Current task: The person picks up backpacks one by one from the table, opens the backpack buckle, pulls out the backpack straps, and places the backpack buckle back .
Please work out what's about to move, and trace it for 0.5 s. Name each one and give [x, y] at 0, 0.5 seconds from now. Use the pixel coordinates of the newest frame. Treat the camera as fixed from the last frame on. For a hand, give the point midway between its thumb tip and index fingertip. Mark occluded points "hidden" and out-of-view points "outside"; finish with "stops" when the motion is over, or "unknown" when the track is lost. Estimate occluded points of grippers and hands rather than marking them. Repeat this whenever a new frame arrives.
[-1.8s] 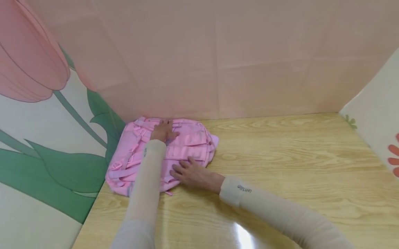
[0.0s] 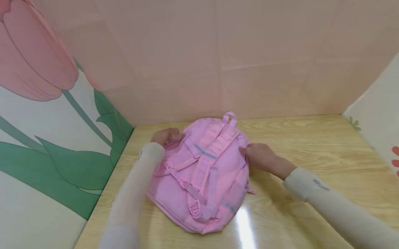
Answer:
pink backpack: [201, 173] [211, 174]
left hand: [188, 136] [193, 145]

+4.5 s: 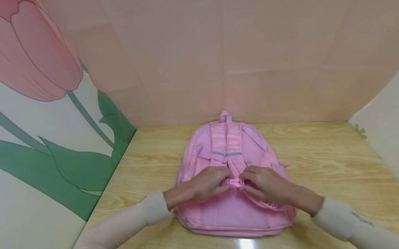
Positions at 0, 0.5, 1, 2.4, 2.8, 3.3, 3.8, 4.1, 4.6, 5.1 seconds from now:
left hand: [240, 185] [240, 185] [241, 184] [240, 184] [242, 189] [244, 197] [239, 181] [243, 174] [247, 180] [251, 179]

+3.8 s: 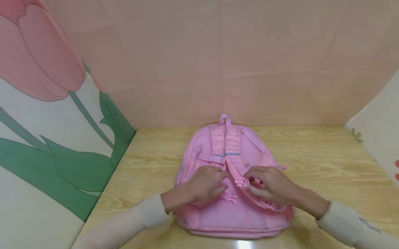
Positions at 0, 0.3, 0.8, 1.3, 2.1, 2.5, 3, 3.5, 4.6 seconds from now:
left hand: [237, 182] [241, 175] [246, 181] [249, 180] [249, 180] [250, 178] [250, 182] stops

